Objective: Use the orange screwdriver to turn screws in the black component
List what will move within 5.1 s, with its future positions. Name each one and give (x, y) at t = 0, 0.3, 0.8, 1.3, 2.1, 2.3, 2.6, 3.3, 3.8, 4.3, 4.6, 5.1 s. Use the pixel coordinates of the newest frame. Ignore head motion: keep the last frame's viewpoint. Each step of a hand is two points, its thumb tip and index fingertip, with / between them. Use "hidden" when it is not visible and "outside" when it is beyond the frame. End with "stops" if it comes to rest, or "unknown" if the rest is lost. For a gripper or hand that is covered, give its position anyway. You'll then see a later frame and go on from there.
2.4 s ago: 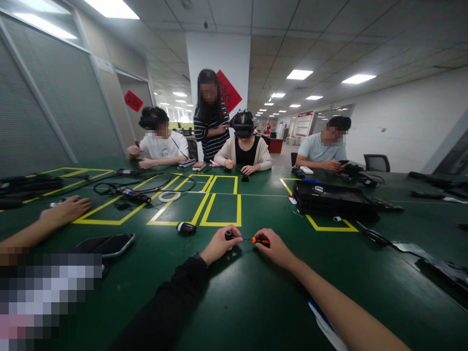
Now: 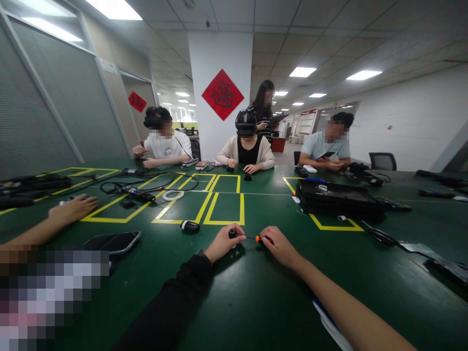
right hand: (264, 238)/(260, 241) (262, 244)/(261, 238) (263, 240)/(259, 240) (265, 238)/(260, 240) (264, 240)/(261, 240) (262, 244)/(260, 239) (263, 238)/(259, 241) (262, 245)/(260, 238) (262, 241)/(259, 239) (262, 234)/(258, 235) stops

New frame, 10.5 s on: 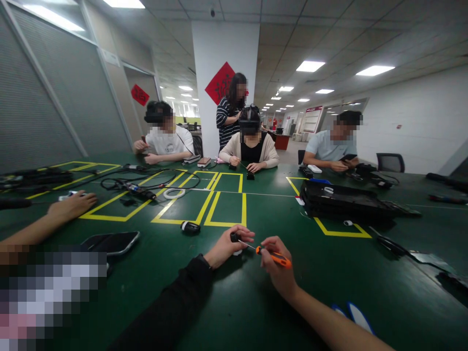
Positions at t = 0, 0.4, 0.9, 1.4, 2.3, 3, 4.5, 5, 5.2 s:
right hand: (263, 250)/(262, 248) (262, 256)/(257, 257) (261, 258)/(258, 261) (261, 261)/(258, 263) (264, 252)/(265, 252) (259, 264)/(257, 263) (262, 260)/(254, 258) stops

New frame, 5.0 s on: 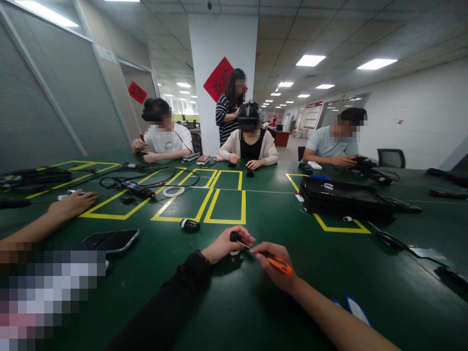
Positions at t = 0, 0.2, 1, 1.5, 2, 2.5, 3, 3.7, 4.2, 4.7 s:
orange and black screwdriver: (263, 254) (264, 255) (266, 247) (260, 237) (258, 240) stops
left hand: (245, 249)/(249, 238) (245, 250)/(249, 237) (249, 245)/(243, 240) (247, 238)/(241, 234) stops
right hand: (259, 256)/(253, 255) (260, 257)/(253, 255) (261, 248)/(265, 246) (268, 237)/(261, 235) (265, 246)/(262, 240) (263, 243)/(258, 245) (264, 241)/(259, 244) (264, 244)/(260, 241) stops

